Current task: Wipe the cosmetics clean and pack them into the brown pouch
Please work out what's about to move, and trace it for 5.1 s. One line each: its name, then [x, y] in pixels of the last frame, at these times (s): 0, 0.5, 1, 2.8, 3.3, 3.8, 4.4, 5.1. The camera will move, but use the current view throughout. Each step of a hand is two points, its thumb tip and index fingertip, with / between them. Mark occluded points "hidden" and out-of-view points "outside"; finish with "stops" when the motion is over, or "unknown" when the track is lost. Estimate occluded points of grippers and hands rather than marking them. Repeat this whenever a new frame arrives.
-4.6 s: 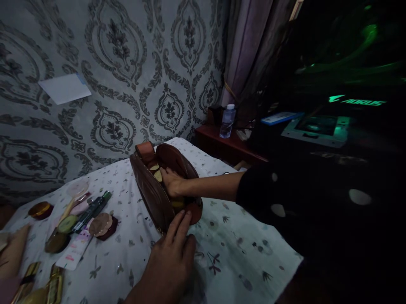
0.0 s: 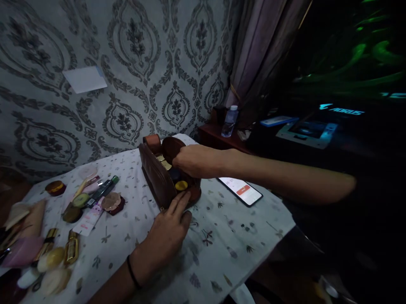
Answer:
round jar with pink lid: [88, 171] [88, 171] [88, 171] hidden [89, 173] [95, 224] [118, 215] [113, 221]
white wipe: hidden hidden [115, 217] hidden [78, 214] [57, 219] [103, 214] [103, 215]
left hand: [182, 219]/[188, 217] [169, 230]/[181, 224] [116, 223]/[121, 220] [81, 225]/[91, 215] [74, 217]/[75, 208] [66, 217]/[64, 217] [102, 222]/[102, 206] [102, 226]/[108, 210]
right hand: [183, 168]/[181, 170] [188, 175]/[187, 181] [118, 197]/[115, 197] unknown

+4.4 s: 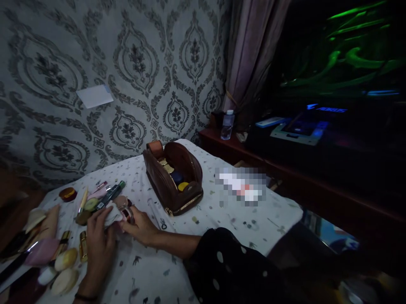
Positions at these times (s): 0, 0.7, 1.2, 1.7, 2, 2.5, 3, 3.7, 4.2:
round jar with pink lid: [126, 215] [121, 221] [117, 224] [118, 228] [123, 224] [121, 225] [118, 225] [122, 224] [124, 223]
white wipe: [113, 215] [112, 216] [107, 224] [110, 225] [115, 225] [115, 228] [108, 225] [109, 229] [110, 231]
left hand: [112, 221]/[112, 207] [112, 226]/[117, 211] [104, 228]/[111, 214] [104, 230]/[112, 217] [108, 231]/[119, 220] [105, 238]/[117, 234] [103, 233]/[109, 217] [107, 232]/[112, 219] [109, 235]/[113, 226]
right hand: [119, 225]/[121, 218] [118, 228]/[119, 221] [115, 233]/[116, 215] [116, 245]/[114, 212] [116, 243]/[116, 213] [116, 242]/[115, 211] [115, 240]/[117, 209] [123, 235]/[118, 209] [123, 239]/[120, 208]

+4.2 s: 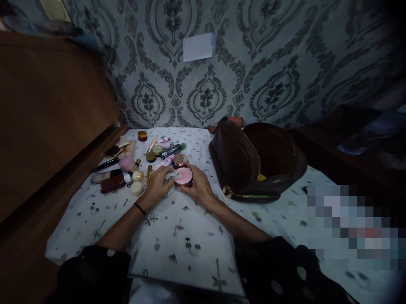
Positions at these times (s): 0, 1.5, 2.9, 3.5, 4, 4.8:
white wipe: [173, 176] [180, 175] [184, 184] [186, 184] [180, 187] [172, 177]
left hand: [171, 178]/[175, 173] [176, 176]/[185, 172] [186, 176]/[193, 176] [186, 182]/[193, 186] [177, 184]/[185, 192] [169, 174]/[177, 175]
right hand: [178, 187]/[183, 163] [184, 192]/[184, 173] stops

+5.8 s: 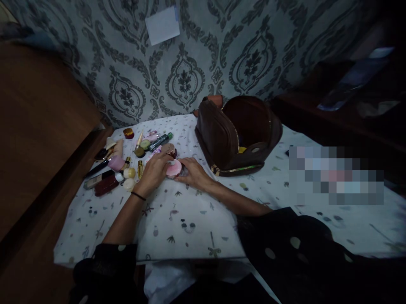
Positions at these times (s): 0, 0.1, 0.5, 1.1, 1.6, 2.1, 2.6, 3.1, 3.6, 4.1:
white wipe: [167, 166] [168, 166] [170, 169] [166, 173] [165, 165] [156, 166] stops
left hand: [167, 163]/[174, 161] [168, 164]/[175, 161] [168, 166]/[177, 166] [160, 169]/[170, 170] [166, 163]/[172, 159] [158, 162]/[160, 157] [161, 162]/[163, 157] stops
right hand: [174, 179]/[173, 163] [174, 179]/[173, 163] [174, 179]/[173, 162] [174, 179]/[173, 163] [170, 180]/[172, 159] [168, 169]/[168, 161] [173, 178]/[166, 157] [174, 173]/[174, 169] [177, 173]/[173, 161] [175, 172]/[174, 168]

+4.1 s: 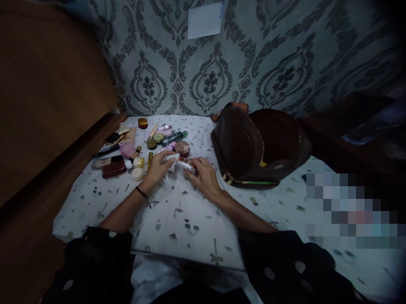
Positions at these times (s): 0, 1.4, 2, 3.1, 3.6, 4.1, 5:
right hand: [186, 171]/[186, 166] [190, 171]/[186, 164] [190, 171]/[187, 163] [184, 174]/[186, 153] [185, 173]/[184, 166] [184, 173]/[184, 155] [185, 175]/[186, 153]

